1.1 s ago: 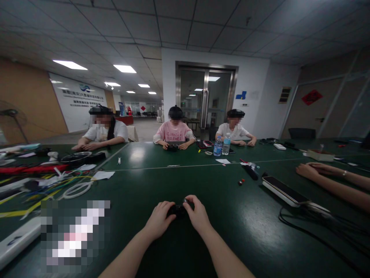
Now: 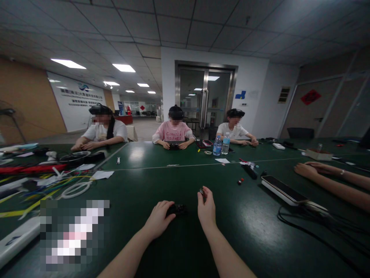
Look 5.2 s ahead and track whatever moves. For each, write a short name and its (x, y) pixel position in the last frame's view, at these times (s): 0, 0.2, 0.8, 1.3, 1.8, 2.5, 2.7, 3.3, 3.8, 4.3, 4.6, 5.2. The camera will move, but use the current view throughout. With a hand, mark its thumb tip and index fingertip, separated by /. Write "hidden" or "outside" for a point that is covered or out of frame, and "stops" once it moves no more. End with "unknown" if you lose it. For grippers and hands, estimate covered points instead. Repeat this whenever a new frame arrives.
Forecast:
right hand: (200, 193)/(203, 187) (198, 195)/(198, 189) (184, 206)/(182, 201) (179, 212)/(176, 208) (179, 214)/(176, 209) (177, 214)/(175, 208) (177, 214)/(175, 208) (178, 215)/(176, 208) (179, 216)/(176, 208) (180, 216)/(178, 207) stops

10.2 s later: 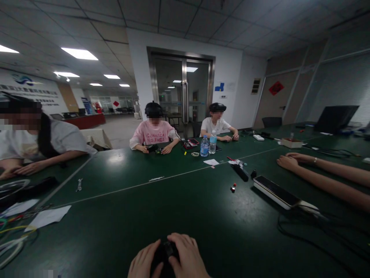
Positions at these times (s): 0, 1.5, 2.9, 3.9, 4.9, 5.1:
right hand: (174, 263)/(166, 239) (176, 247)/(173, 238) (168, 260)/(164, 249) (169, 259)/(165, 250) (171, 260)/(166, 250) (171, 263)/(166, 252)

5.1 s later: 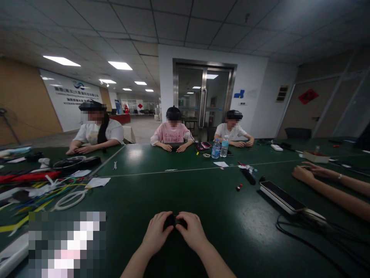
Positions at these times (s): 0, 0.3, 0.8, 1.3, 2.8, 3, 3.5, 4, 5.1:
small mouse scroll wheel: hidden hidden (182, 214) (193, 206) hidden hidden hidden hidden hidden
right hand: (179, 226)/(176, 219) (179, 227)/(175, 220) (183, 218)/(181, 212) (194, 210)/(193, 201) (178, 227)/(175, 219) (178, 227)/(175, 219) (181, 224)/(176, 218) (181, 225)/(176, 217) (178, 227)/(176, 219)

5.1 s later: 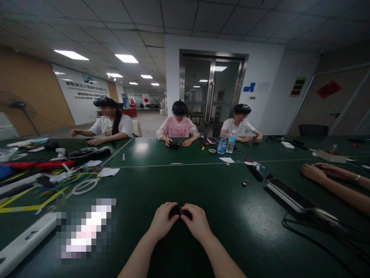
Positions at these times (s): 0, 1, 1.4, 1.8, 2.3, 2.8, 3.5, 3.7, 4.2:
right hand: (183, 217)/(181, 210) (184, 216)/(181, 209) (184, 216)/(181, 210) (185, 216)/(181, 210) (185, 216)/(181, 210) (187, 212)/(184, 207) (203, 201)/(202, 194) (205, 201)/(205, 194) (198, 203)/(198, 196)

